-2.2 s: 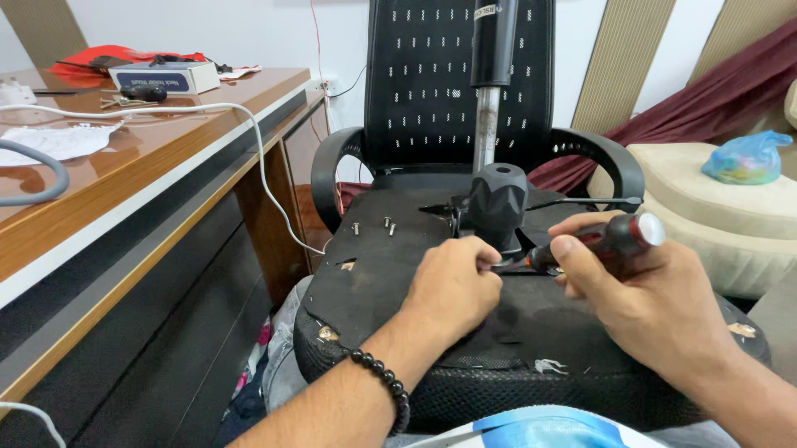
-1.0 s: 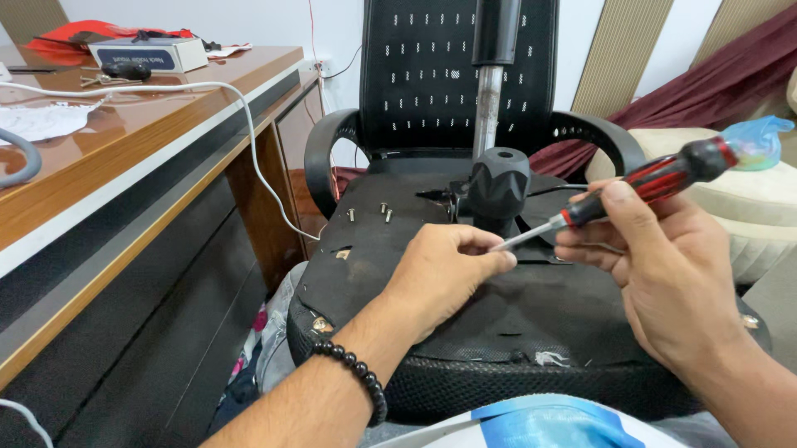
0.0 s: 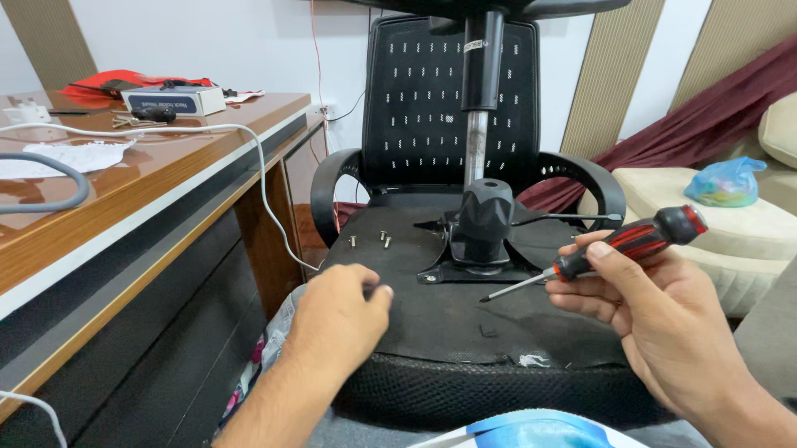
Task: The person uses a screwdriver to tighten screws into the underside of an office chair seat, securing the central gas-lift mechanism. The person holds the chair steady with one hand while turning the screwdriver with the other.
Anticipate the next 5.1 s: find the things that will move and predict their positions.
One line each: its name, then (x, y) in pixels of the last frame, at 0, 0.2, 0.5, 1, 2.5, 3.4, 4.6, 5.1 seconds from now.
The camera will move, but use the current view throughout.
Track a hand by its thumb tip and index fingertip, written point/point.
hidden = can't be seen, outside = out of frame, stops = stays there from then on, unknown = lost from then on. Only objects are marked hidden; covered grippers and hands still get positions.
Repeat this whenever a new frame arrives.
red and black screwdriver: (604, 251) (596, 251) (575, 247) (517, 205) (465, 229) (453, 221) (401, 203) (406, 203)
small silver screw: (387, 241) (387, 241) (387, 241) (387, 241) (352, 261) (359, 286) hidden hidden
left hand: (392, 295)/(379, 281) (350, 280)/(319, 279) (332, 277)/(319, 306) (377, 282)/(347, 268) (358, 268)/(371, 252) (360, 289)/(358, 248) (374, 276)/(372, 263) (379, 274)/(377, 269)
right hand: (611, 249)/(582, 247) (598, 245)/(571, 260) (580, 237)/(554, 256) (511, 211)/(501, 202) (471, 223)/(457, 222) (451, 214)/(440, 213) (384, 217)/(387, 204) (384, 208)/(387, 199)

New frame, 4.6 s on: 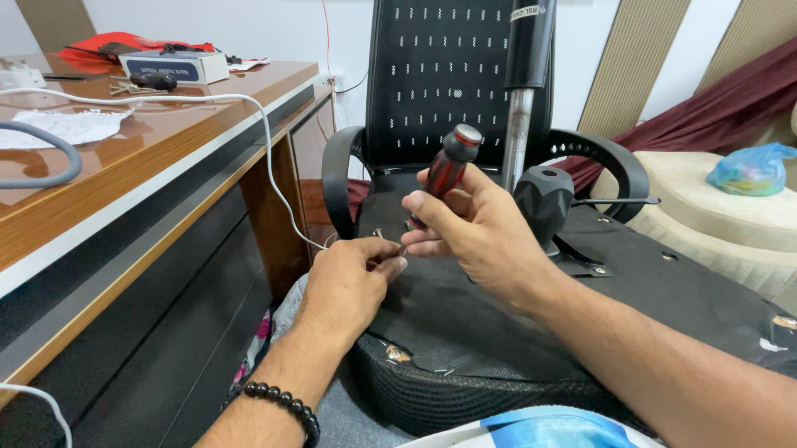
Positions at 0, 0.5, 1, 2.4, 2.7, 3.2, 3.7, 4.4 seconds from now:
red and black screwdriver: (436, 187) (442, 187) (422, 183) (440, 183) (436, 188) (412, 185) (401, 187) (394, 184)
left hand: (399, 265)/(395, 251) (402, 263)/(399, 257) (392, 268)/(395, 262) (375, 277)/(378, 254) (390, 271)/(385, 250) (392, 273)/(389, 263) (383, 270)/(387, 259) (388, 263)/(389, 262)
right hand: (419, 201)/(419, 187) (419, 191)/(418, 182) (413, 178)/(420, 133) (459, 146)/(465, 107) (454, 147)/(463, 127) (406, 148)/(438, 115) (391, 170)/(409, 109) (389, 175)/(399, 94)

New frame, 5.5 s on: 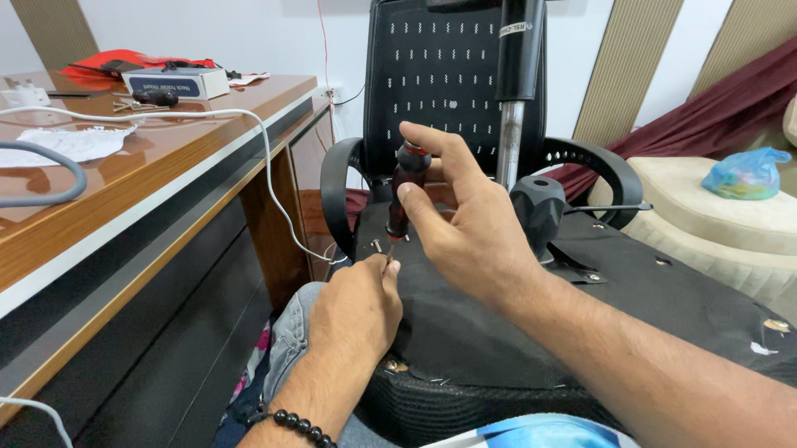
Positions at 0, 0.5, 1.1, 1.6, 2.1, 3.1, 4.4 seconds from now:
red and black screwdriver: (402, 202) (411, 206) (421, 206) (473, 195) (605, 219) (626, 225) (656, 294)
black chair seat with tilt mechanism: (538, 301) (538, 301) (538, 301) (538, 301) (538, 301) (538, 301) (510, 303)
left hand: (395, 263)/(386, 278) (400, 258)/(392, 274) (401, 265)/(395, 270) (397, 276)/(395, 260) (417, 259)/(397, 245) (398, 266)/(406, 253) (528, 245)/(456, 235)
right hand: (404, 191)/(407, 131) (411, 200)/(423, 135) (409, 198)/(438, 173) (470, 178)/(481, 164) (598, 210)/(625, 183) (632, 209)/(653, 199) (634, 236)/(637, 279)

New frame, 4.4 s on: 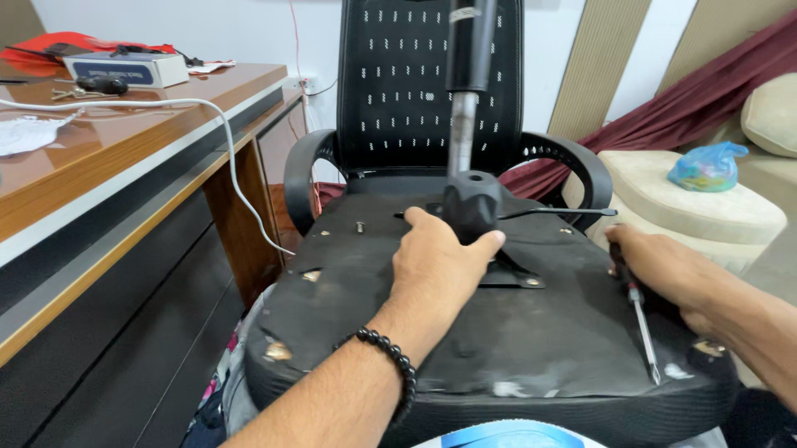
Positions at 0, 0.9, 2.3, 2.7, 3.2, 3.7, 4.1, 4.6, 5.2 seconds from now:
red and black screwdriver: (631, 289) (706, 236) (724, 209) (702, 189) (692, 204) (665, 197) (663, 197) (651, 202) (654, 198)
left hand: (499, 239)/(429, 230) (565, 240)/(538, 271) (629, 296)/(617, 292) (619, 294)/(612, 289) (618, 295)/(613, 290) (628, 291)/(617, 290) (633, 295)/(617, 290) (628, 292)/(613, 290) (633, 286)/(614, 290)
right hand: (610, 229)/(613, 274) (732, 172)/(708, 200) (767, 153)/(741, 163) (725, 149)/(710, 159) (712, 165)/(697, 180) (663, 163)/(646, 170) (626, 203)/(643, 200) (644, 206)/(632, 207) (664, 187)/(647, 195)

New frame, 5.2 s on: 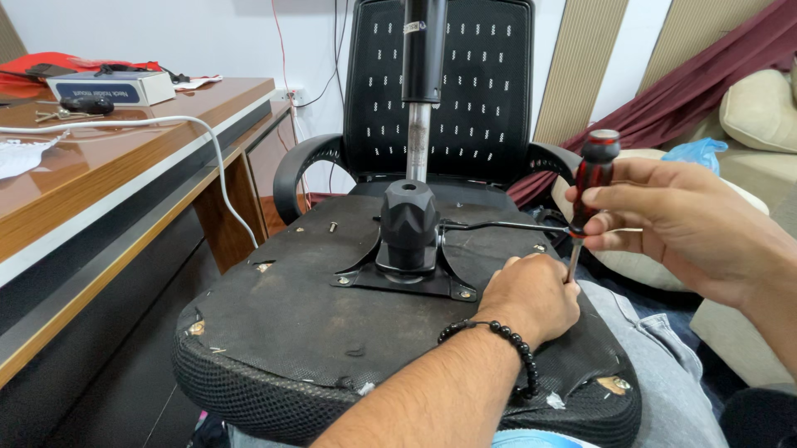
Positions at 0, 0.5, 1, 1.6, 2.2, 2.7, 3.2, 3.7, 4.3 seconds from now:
red and black screwdriver: (587, 202) (601, 207) (586, 209) (587, 211) (596, 206) (601, 204) (596, 203) (615, 207) (613, 211)
right hand: (593, 191)/(582, 199) (564, 211)/(579, 227) (552, 218)/(579, 218) (584, 223)/(589, 229) (591, 216)/(597, 218) (607, 224)/(592, 207) (598, 223)/(589, 208) (584, 229)/(597, 222) (587, 231)/(596, 226)

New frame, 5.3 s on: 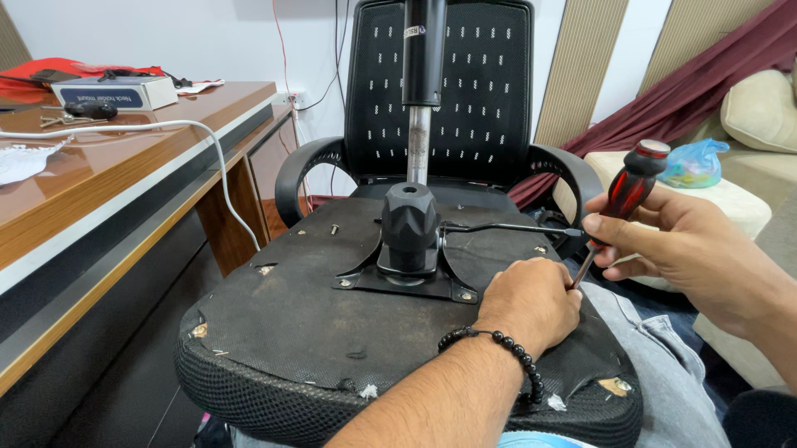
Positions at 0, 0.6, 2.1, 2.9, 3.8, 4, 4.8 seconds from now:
red and black screwdriver: (620, 205) (632, 210) (570, 195) (523, 212) (509, 199) (506, 193) (521, 204)
left hand: (576, 299)/(570, 297) (583, 295)/(572, 297) (380, 247)/(393, 257) (416, 259)/(372, 264) (486, 289)/(471, 274) (484, 280)/(484, 283) (486, 292)/(478, 287)
right hand: (598, 224)/(598, 216) (595, 215)/(598, 220) (560, 197)/(551, 190) (512, 204)/(503, 200) (499, 198)/(495, 200) (494, 201)/(484, 197) (516, 123)/(515, 128)

